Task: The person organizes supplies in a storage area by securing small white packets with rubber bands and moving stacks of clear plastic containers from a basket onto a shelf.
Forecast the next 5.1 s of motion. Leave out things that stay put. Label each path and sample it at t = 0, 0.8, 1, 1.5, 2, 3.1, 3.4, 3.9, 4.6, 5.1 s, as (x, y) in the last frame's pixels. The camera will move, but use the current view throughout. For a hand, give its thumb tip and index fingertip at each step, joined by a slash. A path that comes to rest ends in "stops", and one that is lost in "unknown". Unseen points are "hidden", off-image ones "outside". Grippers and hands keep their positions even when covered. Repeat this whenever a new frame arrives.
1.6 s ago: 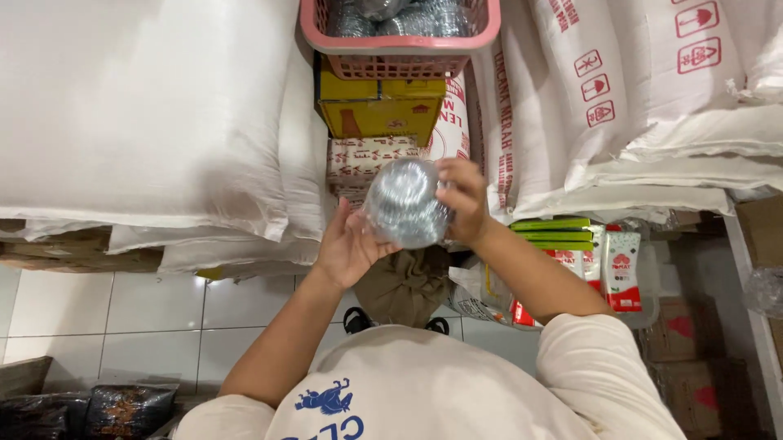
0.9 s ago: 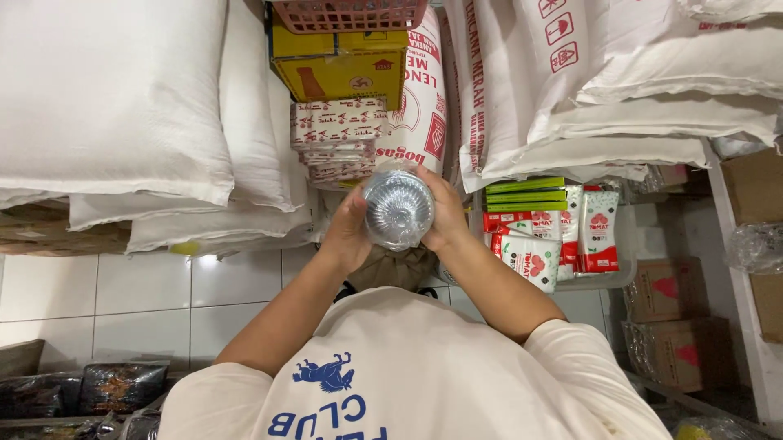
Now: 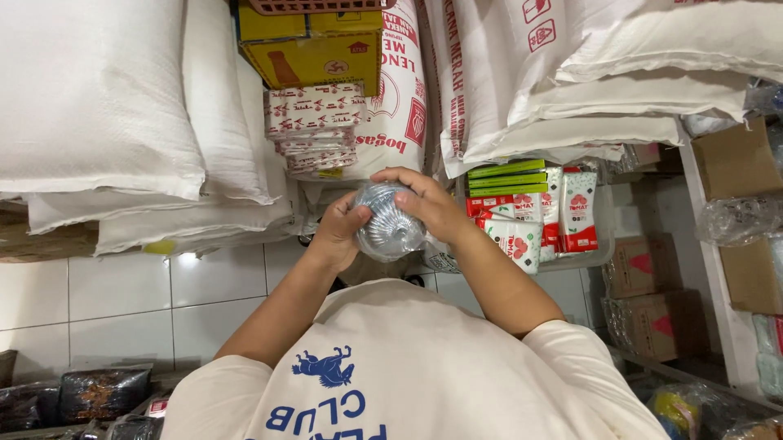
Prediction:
wrapped stack of clear plastic containers: (389, 221) (382, 209) (376, 213) (330, 209) (336, 212) (562, 265) (639, 273) (708, 268) outside outside
left hand: (365, 208)/(381, 194) (344, 178)/(367, 188) (342, 183)/(370, 191) (314, 180)/(345, 179) (317, 184)/(347, 186) (491, 228)/(503, 235) (556, 234)/(564, 242) (620, 227)/(628, 237) (720, 230)/(722, 246) outside
right hand: (396, 196)/(377, 183) (404, 177)/(386, 174) (396, 178)/(378, 178) (329, 237)/(323, 205) (352, 226)/(337, 188) (561, 247)/(536, 235) (628, 259)/(603, 245) (696, 256)/(668, 242) outside/(763, 253) outside

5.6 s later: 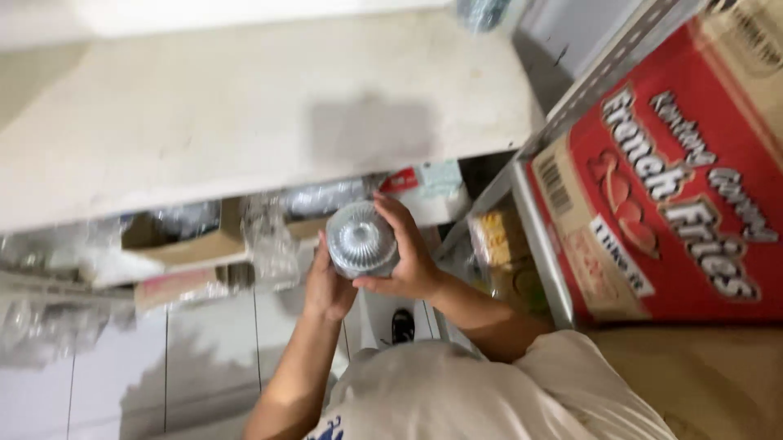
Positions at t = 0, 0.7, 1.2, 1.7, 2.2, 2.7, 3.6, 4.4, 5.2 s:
wrapped stack of clear plastic containers: (362, 240) (442, 44) hidden hidden hidden outside hidden hidden hidden
left hand: (320, 233)/(351, 219) (357, 108)/(385, 116) (342, 92)/(364, 98) (367, 103)/(384, 108) (322, 102)/(331, 97) (257, 185)/(254, 172) outside outside outside
right hand: (355, 283)/(378, 203) (423, 88)/(484, 37) outside outside (382, 36)/outside (305, 183)/(279, 145) outside outside outside

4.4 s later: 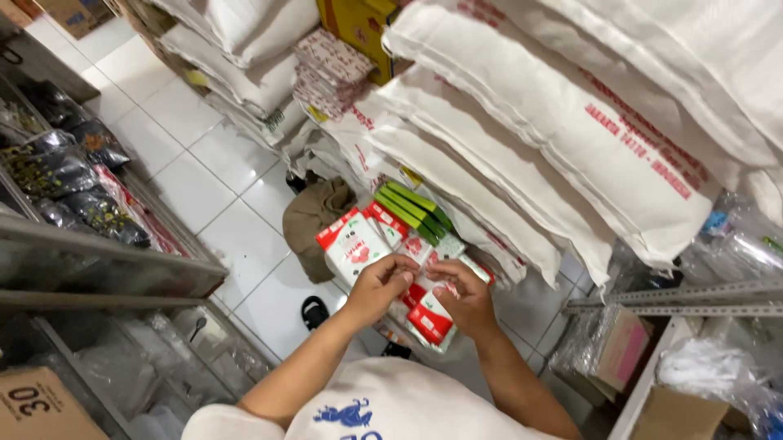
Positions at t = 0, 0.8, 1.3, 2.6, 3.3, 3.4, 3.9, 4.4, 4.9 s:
wrapped stack of clear plastic containers: hidden hidden hidden outside outside outside outside outside (197, 1)
left hand: (409, 276)/(417, 270) (296, 155)/(307, 157) (291, 148)/(300, 148) (186, 8)/(196, 12) (168, 13)/(176, 20) (174, 14)/(183, 21) (203, 26)/(215, 34) (212, 43)/(224, 51) (213, 12)/(243, 36)
right hand: (435, 291)/(433, 267) (316, 184)/(316, 170) (338, 174)/(336, 161) outside outside outside outside outside (213, 4)/(246, 6)

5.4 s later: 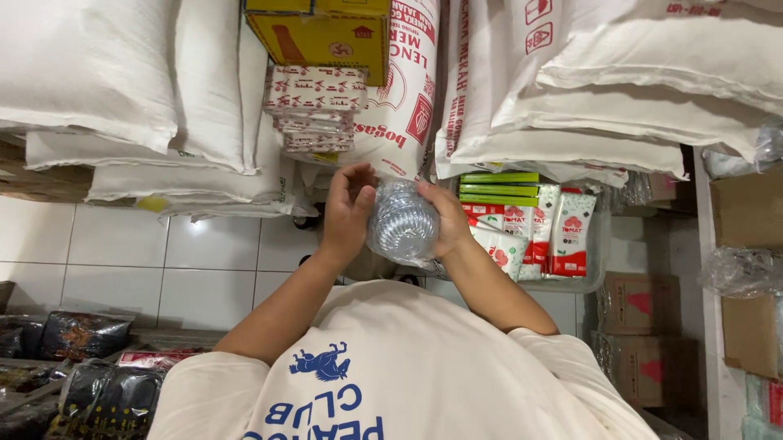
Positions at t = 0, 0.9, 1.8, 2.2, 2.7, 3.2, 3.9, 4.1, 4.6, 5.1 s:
wrapped stack of clear plastic containers: (403, 224) (403, 238) (431, 231) (432, 230) (440, 255) (475, 266) (642, 306) (678, 320) (770, 354) outside
left hand: (370, 188)/(368, 171) (369, 207)/(388, 211) (390, 203)/(414, 207) (401, 192)/(420, 202) (420, 209)/(435, 227) (455, 221)/(470, 240) (610, 256)/(620, 276) (642, 272)/(649, 292) (728, 304)/(731, 329) outside
right hand: (424, 185)/(401, 190) (416, 195)/(409, 199) (424, 252)/(423, 213) (428, 243)/(431, 205) (475, 235)/(453, 226) (513, 274)/(500, 253) (661, 291)/(644, 277) (693, 307)/(677, 296) outside/(771, 339) outside

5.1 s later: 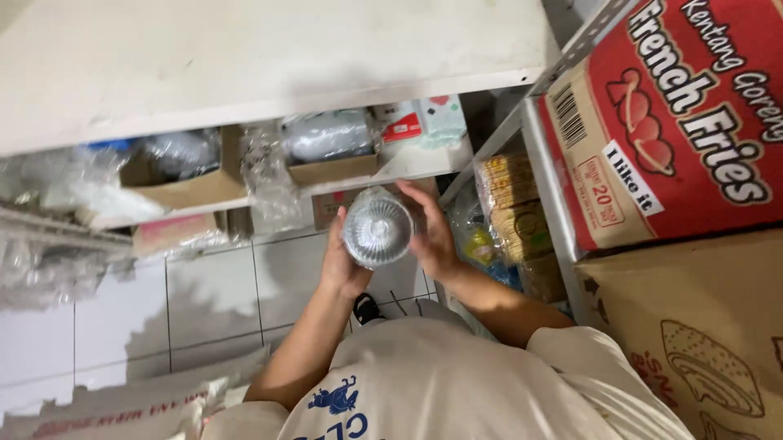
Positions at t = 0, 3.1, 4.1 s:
left hand: (340, 212)/(374, 203) outside outside

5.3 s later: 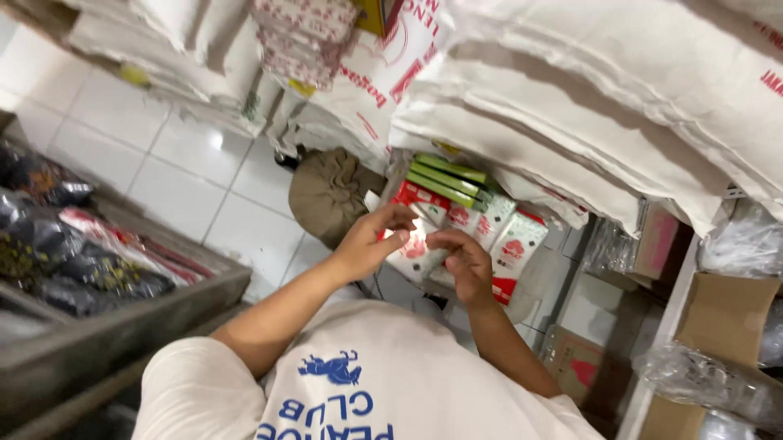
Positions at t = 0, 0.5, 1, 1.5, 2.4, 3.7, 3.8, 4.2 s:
wrapped stack of clear plastic containers: hidden hidden hidden outside outside (151, 24) (171, 32) (219, 82)
left hand: (406, 236)/(413, 217) (382, 226)/(389, 208) (290, 155)/(302, 146) (205, 91)/(222, 87) outside outside outside (122, 1)/(205, 25)
right hand: (451, 259)/(439, 237) (412, 233)/(400, 215) (337, 178)/(333, 163) (258, 130)/(255, 116) outside (81, 21)/outside (94, 24)/outside (220, 55)/(232, 43)

